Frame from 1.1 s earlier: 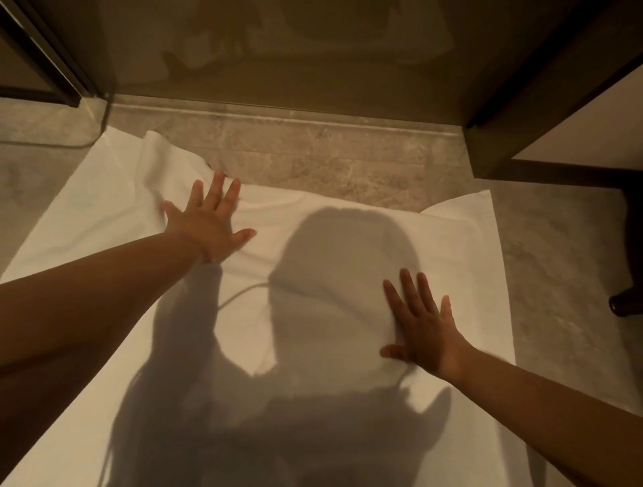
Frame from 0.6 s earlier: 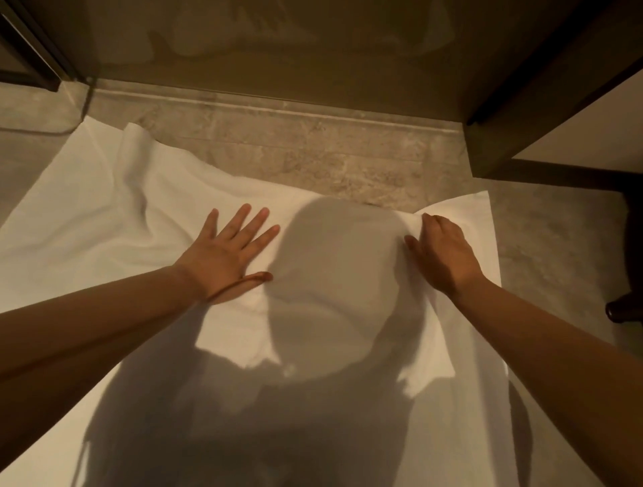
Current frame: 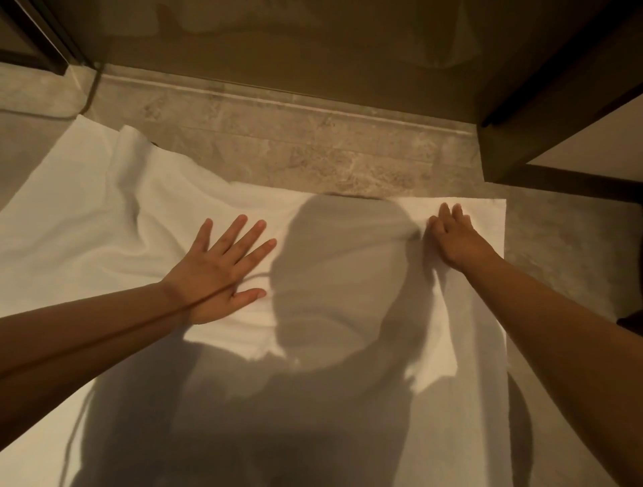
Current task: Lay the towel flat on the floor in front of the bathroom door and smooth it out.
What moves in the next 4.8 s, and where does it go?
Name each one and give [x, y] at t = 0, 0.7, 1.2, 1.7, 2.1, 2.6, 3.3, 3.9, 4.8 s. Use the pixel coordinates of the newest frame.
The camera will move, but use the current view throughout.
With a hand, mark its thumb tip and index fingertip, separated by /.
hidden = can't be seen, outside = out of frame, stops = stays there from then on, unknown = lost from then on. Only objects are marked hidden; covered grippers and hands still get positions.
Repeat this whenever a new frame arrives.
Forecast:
white towel: [269, 333] [264, 321] [265, 307] [277, 304] [277, 305] [292, 318] [279, 335] [276, 339] [274, 336]
left hand: [261, 290]/[266, 243] [273, 281]/[273, 235] [292, 262]/[287, 218] [309, 257]/[305, 215] [270, 274]/[272, 229] [204, 302]/[198, 249] [220, 358]/[213, 281] [215, 360]/[209, 283] [234, 344]/[242, 281]
right hand: [433, 222]/[440, 206] [403, 278]/[433, 245] [418, 266]/[449, 232] [433, 265]/[463, 233] [374, 264]/[402, 229] [339, 294]/[363, 249] [361, 334]/[402, 277] [359, 341]/[397, 278] [324, 366]/[341, 290]

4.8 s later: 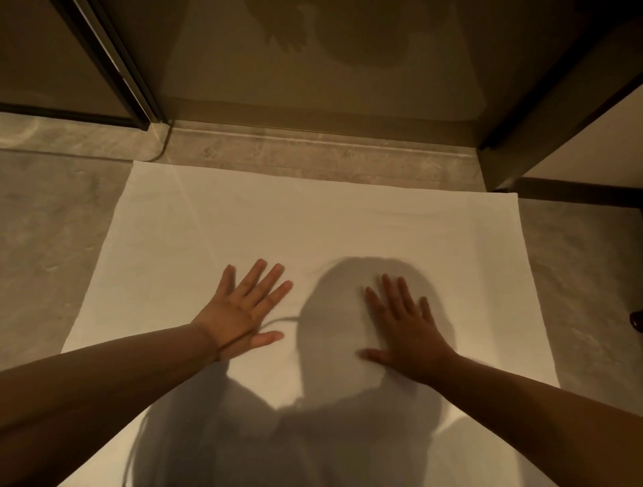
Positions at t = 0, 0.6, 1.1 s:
white towel: [314, 326] [310, 314] [313, 302]
left hand: [282, 333]/[287, 281] [296, 327]/[298, 283] [275, 284]/[271, 248]
right hand: [358, 352]/[369, 287] [375, 328]/[389, 278] [400, 289]/[414, 255]

